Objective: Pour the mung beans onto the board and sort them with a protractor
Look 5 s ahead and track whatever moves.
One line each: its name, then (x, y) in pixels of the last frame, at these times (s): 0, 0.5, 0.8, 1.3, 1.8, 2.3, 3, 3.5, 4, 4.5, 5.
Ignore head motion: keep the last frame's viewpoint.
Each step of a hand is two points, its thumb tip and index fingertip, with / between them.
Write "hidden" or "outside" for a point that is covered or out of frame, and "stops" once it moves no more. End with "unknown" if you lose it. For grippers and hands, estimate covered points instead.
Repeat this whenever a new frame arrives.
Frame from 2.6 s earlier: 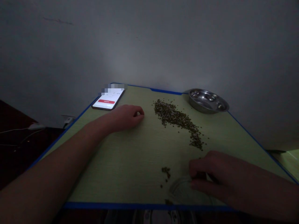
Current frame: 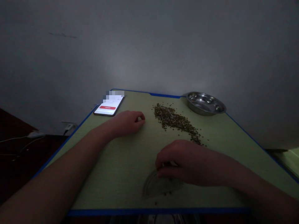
clear plastic protractor: (162, 183) (170, 191) (177, 192) (188, 169) (187, 167) (185, 182) (190, 195) (166, 149) (170, 171) (173, 182) (177, 190)
right hand: (160, 176)/(160, 178) (167, 184)/(167, 185) (173, 185)/(174, 185) (184, 160)/(186, 164) (184, 159)/(184, 162) (181, 172)/(181, 174) (185, 186)/(186, 186) (167, 142)/(167, 146) (167, 161)/(166, 164) (171, 173)/(173, 175) (174, 181)/(175, 181)

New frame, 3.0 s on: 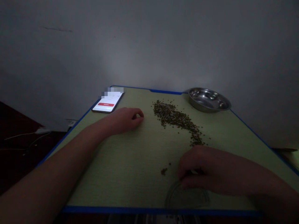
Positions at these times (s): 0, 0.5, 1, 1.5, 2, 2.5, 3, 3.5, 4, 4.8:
clear plastic protractor: (187, 196) (163, 148) (167, 170) (170, 182) (174, 190) (177, 195) (180, 196) (172, 173) (209, 148) (215, 147)
right hand: (183, 186)/(184, 187) (165, 141)/(164, 145) (164, 160)/(163, 163) (167, 173)/(170, 175) (171, 181)/(172, 180) (173, 186)/(175, 184) (175, 187)/(177, 187) (174, 167)/(178, 170) (210, 142)/(207, 144) (212, 141)/(211, 145)

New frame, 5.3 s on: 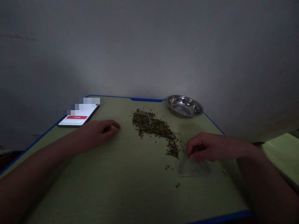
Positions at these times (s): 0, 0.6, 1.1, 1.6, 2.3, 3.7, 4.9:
clear plastic protractor: (195, 167) (191, 199) (172, 211) (195, 169) (200, 191) (180, 173) (168, 170)
right hand: (191, 160)/(192, 162) (190, 184)/(194, 190) (180, 208)/(185, 217) (194, 159)/(198, 167) (195, 174)/(199, 183) (177, 161)/(181, 170) (168, 160)/(172, 168)

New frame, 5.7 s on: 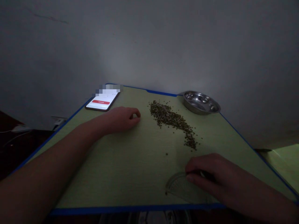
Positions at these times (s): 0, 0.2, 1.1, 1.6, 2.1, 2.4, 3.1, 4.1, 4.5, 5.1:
clear plastic protractor: (186, 188) (183, 191) (185, 196) (188, 160) (174, 150) (168, 158) (198, 166) (186, 135) (182, 143) (164, 159)
right hand: (187, 175)/(189, 183) (185, 180)/(185, 186) (188, 186)/(186, 192) (189, 152)/(189, 159) (177, 143)/(178, 150) (174, 149)/(178, 156) (199, 155)/(204, 164) (186, 129)/(188, 134) (185, 143)/(187, 147) (176, 160)/(174, 165)

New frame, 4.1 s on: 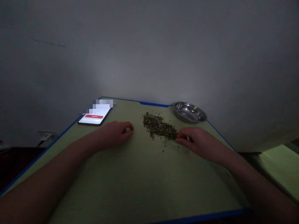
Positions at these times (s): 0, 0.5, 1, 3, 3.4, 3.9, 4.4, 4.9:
clear plastic protractor: (178, 146) (174, 154) (157, 172) hidden hidden (206, 137) (188, 144) (191, 151)
pile of mung beans: (159, 127) (159, 127) (159, 127) (159, 127) (159, 127) (159, 127) (163, 128) (163, 132)
right hand: (177, 139)/(179, 144) (177, 154)/(179, 158) (168, 172)/(167, 178) unknown

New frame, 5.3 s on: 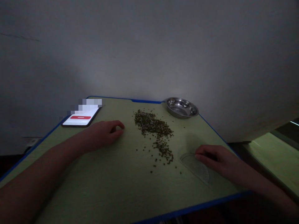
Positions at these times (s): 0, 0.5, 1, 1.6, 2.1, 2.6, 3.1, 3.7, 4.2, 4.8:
clear plastic protractor: (196, 167) (185, 179) (165, 173) (165, 201) (163, 179) (152, 199) (166, 184) (168, 148) (172, 152) (167, 159)
right hand: (195, 156)/(198, 164) (184, 166)/(186, 175) (164, 163)/(166, 169) (160, 186)/(160, 191) (160, 168)/(163, 175) (147, 184)/(149, 189) (163, 170)/(167, 177) (168, 140)/(170, 144) (169, 144)/(172, 149) (165, 148)/(169, 153)

